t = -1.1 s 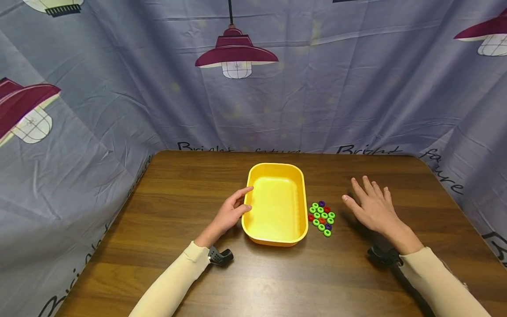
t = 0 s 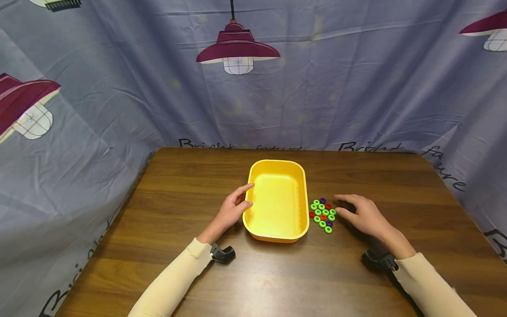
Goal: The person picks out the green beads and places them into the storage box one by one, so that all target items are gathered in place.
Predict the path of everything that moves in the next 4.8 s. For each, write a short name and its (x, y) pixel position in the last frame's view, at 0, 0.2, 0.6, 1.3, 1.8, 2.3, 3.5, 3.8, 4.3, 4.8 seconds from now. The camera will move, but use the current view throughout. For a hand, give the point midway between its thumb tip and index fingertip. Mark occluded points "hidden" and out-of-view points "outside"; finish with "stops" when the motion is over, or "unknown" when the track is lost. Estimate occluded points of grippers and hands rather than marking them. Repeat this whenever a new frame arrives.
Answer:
green ring bead: (333, 211) (333, 211) (333, 212) (333, 210) (334, 208) (330, 205) (290, 192) (274, 198) (262, 205) (261, 212)
right hand: (341, 204) (340, 207) (339, 211) (338, 211) (339, 209) (335, 206) (294, 193) (277, 199) (266, 208) (266, 216)

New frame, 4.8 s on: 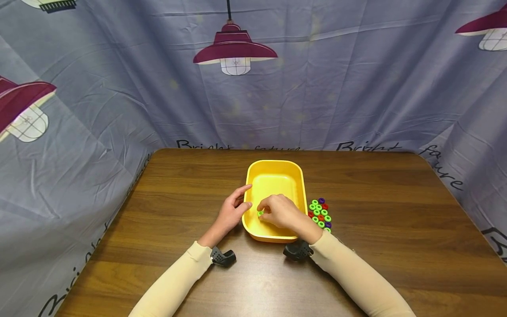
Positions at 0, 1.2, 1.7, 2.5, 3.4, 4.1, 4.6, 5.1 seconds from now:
right hand: (265, 217) (265, 222) (264, 214) (307, 195) (335, 214) (334, 219) stops

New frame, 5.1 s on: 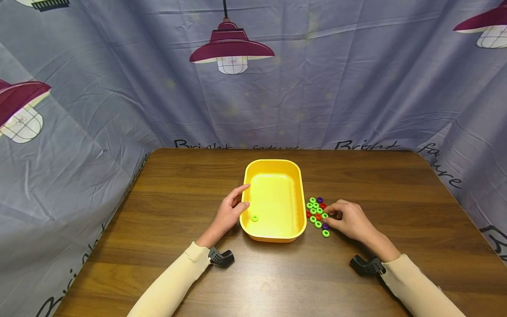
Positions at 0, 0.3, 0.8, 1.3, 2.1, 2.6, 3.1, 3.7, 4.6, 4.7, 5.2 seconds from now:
green ring bead: (325, 216) (325, 215) (325, 206) (303, 195) (268, 203) (259, 212) (258, 218) (258, 224) stops
right hand: (329, 219) (330, 217) (330, 209) (308, 198) (272, 206) (263, 215) (265, 222) (266, 228) (262, 228) (262, 227) (265, 208)

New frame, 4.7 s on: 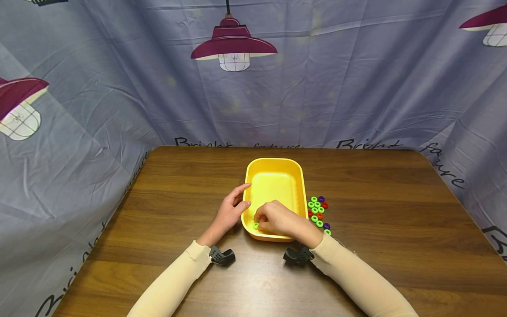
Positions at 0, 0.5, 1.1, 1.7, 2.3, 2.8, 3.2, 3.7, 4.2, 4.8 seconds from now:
right hand: (264, 227) (267, 208) (316, 193) (327, 210) (327, 211) (326, 211) (328, 213) (329, 213) (329, 214) (333, 206)

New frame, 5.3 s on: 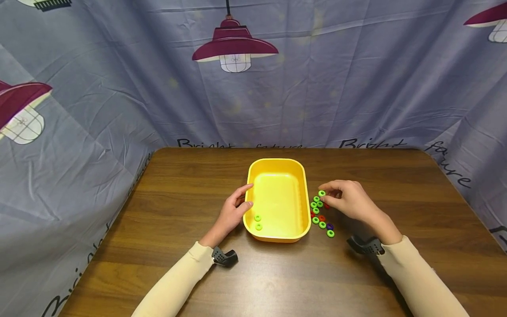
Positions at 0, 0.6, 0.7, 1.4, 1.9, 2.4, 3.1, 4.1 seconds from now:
green ring bead: (322, 193) (296, 191) (291, 191) (270, 198) (265, 208) (264, 217) stops
right hand: (326, 195) (300, 193) (295, 194) (274, 202) (269, 212) (270, 221) (271, 218) (325, 204)

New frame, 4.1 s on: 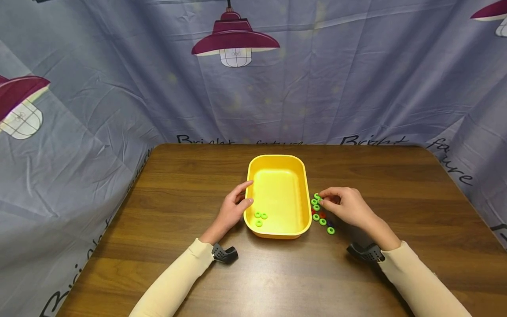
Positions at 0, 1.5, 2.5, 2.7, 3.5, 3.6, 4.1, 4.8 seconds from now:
green ring bead: (330, 231) (331, 230) (295, 195) (282, 195) (264, 204) (264, 205) (268, 209) (263, 212)
right hand: (326, 201) (336, 234) (301, 197) (288, 197) (269, 206) (270, 207) (273, 212) (271, 214)

